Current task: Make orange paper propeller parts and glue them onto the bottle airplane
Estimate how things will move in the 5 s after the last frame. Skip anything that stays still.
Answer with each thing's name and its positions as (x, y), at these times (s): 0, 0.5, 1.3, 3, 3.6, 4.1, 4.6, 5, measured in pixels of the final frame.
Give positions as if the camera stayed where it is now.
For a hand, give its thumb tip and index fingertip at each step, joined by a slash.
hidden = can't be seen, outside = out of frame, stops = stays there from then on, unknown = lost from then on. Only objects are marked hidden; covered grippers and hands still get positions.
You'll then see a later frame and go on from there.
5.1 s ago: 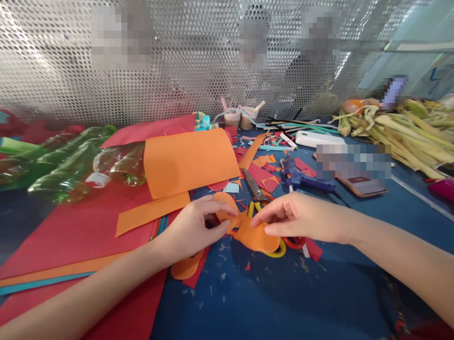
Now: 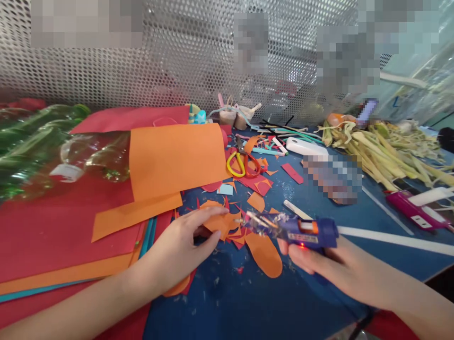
blue hot glue gun: (302, 231) (280, 242) (273, 248) (277, 237) (275, 230) (277, 226) (272, 245) (305, 224)
right hand: (289, 245)/(286, 256) (271, 262)/(261, 257) (268, 265)/(256, 243) (281, 263)/(262, 248) (271, 248)/(263, 243) (271, 242)/(264, 241) (266, 262)/(256, 249) (291, 237)/(278, 230)

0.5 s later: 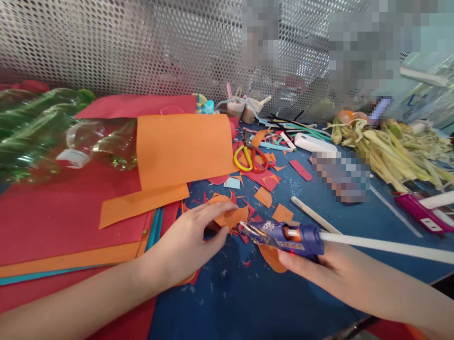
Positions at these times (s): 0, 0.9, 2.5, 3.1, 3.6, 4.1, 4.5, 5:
blue hot glue gun: (291, 237) (286, 243) (289, 232) (289, 225) (290, 221) (286, 240) (325, 220) (314, 188)
left hand: (223, 226)/(237, 211) (221, 226)/(237, 211) (222, 226)/(238, 210) (222, 226)/(239, 211) (222, 226)/(240, 211) (223, 226)/(238, 211) (223, 226)/(238, 211) (223, 222)/(233, 195)
right hand: (281, 256)/(269, 252) (278, 260)/(265, 237) (290, 258)/(270, 242) (280, 243)/(271, 237) (281, 237)/(272, 236) (276, 257)/(264, 244) (304, 233)/(287, 225) (317, 200)/(315, 193)

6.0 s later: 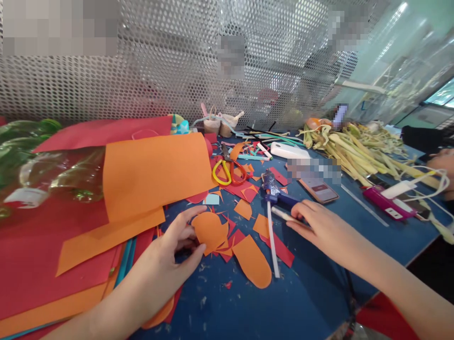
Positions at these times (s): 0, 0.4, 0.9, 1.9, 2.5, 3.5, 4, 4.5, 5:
orange paper propeller piece with folded lobes: (210, 231) (211, 232) (209, 231) (215, 237) stops
long rounded orange paper blade: (253, 262) (253, 262) (254, 263) (255, 277) (239, 275) (238, 278) stops
cream-white pen: (289, 218) (280, 197) (247, 187) stops
left hand: (200, 243)/(204, 213) (202, 242)/(205, 212) (202, 243)/(206, 212) (205, 252)/(216, 242) (209, 257)/(223, 256) (204, 261)/(231, 269) (206, 262)/(226, 270) (206, 261)/(222, 270) (201, 263)/(220, 272)
right hand: (290, 220)/(300, 224) (269, 187)/(278, 191) (243, 254)/(242, 241) (251, 253)/(255, 258) (236, 255)/(243, 245) (237, 256)/(243, 248) (242, 254)/(237, 266) (242, 249)/(238, 258) (236, 261)/(231, 267)

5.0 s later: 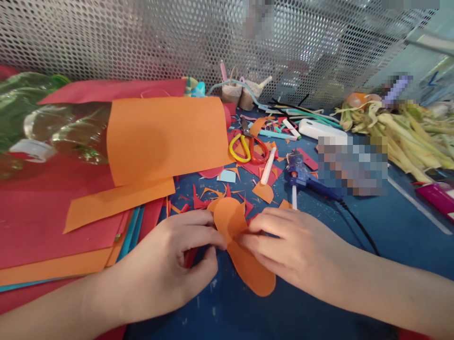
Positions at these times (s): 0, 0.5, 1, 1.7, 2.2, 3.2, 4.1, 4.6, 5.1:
orange paper propeller piece with folded lobes: (230, 216) (229, 214) (230, 215) (234, 192) (239, 184) (232, 192) (228, 199) (226, 202) (234, 192)
long rounded orange paper blade: (253, 266) (251, 269) (250, 267) (255, 228) (252, 230) (251, 239) (253, 244) (254, 246) (259, 235)
large orange paper sheet: (168, 138) (168, 138) (168, 138) (168, 138) (168, 138) outside outside (90, 91) (69, 100)
left hand: (210, 242)/(232, 255) (208, 246)/(225, 240) (214, 251)/(240, 240) (196, 208)/(200, 185) (171, 180)/(182, 157) unknown
right hand: (252, 245)/(243, 251) (246, 249)/(236, 254) (250, 234)/(242, 220) (250, 209)/(257, 207) (248, 207)/(246, 201) (248, 213)/(245, 209) (248, 219)/(245, 217) (247, 218)/(244, 217) (253, 207)/(249, 206)

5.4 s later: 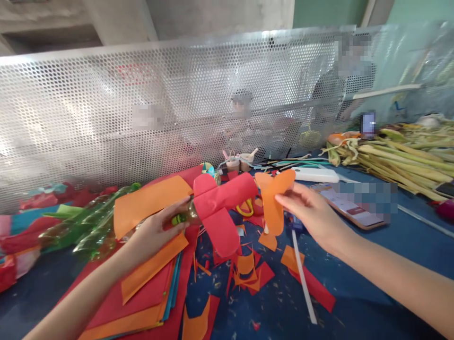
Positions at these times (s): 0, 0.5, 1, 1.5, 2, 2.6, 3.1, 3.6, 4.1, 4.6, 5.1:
orange paper propeller piece with folded lobes: (272, 182) (256, 201) (259, 194) (257, 211) (257, 216) (239, 192) (222, 182) stops
long rounded orange paper blade: (274, 215) (264, 237) (267, 228) (269, 241) (271, 249) (253, 227) (243, 201) (244, 204) stops
blue hot glue gun: (294, 221) hidden hidden hidden hidden (296, 212) (320, 192) (303, 204) (290, 207) (284, 208) (296, 203)
bottle airplane covered in red paper: (218, 200) (219, 237) (222, 242) (224, 255) (223, 261) (222, 240) stops
left hand: (186, 222)/(191, 203) (198, 225)/(194, 224) (242, 228)/(250, 206) (247, 225)/(253, 207) (253, 226)/(258, 227) (249, 205)/(248, 207) (231, 191)/(228, 196) (226, 193)/(227, 201) stops
right hand: (274, 197)/(270, 192) (264, 218)/(261, 216) (265, 209)/(262, 207) (263, 218)/(264, 220) (269, 224)/(266, 221) (314, 223)/(309, 217) (308, 212)/(310, 222) (291, 228)/(334, 246) (276, 229)/(320, 245) (270, 230)/(307, 241) (286, 226)/(334, 244)

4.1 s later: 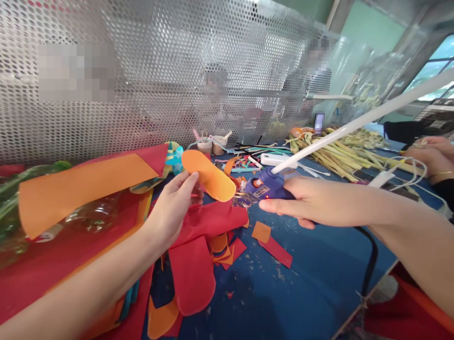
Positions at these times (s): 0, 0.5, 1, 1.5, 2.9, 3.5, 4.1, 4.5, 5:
orange paper propeller piece with folded lobes: (194, 162) (196, 163) (197, 162) (197, 164) (218, 176) (245, 174) (235, 191) (234, 191) (233, 195)
long rounded orange paper blade: (220, 185) (219, 187) (222, 187) (222, 186) (232, 209) (248, 207) (239, 220) (240, 223) (240, 224)
blue hot glue gun: (266, 186) (261, 187) (272, 182) (268, 182) (280, 217) stops
bottle airplane covered in red paper: (195, 225) (195, 225) (195, 225) (195, 225) (195, 225) (192, 235) (190, 239) stops
left hand: (203, 174)/(201, 185) (204, 173)/(202, 184) (206, 174)/(203, 186) (206, 174)/(202, 185) (226, 192)/(227, 186) (220, 214)/(222, 206) (227, 214)/(217, 204) (226, 213)/(222, 204) (225, 205)/(226, 206)
right hand: (257, 206)/(291, 217) (250, 207)/(281, 215) (265, 203)/(302, 215) (261, 204)/(295, 214) (236, 190)/(234, 184) (244, 189)/(238, 182) (240, 201)/(237, 197) (239, 202)/(238, 200) (240, 203)/(242, 201)

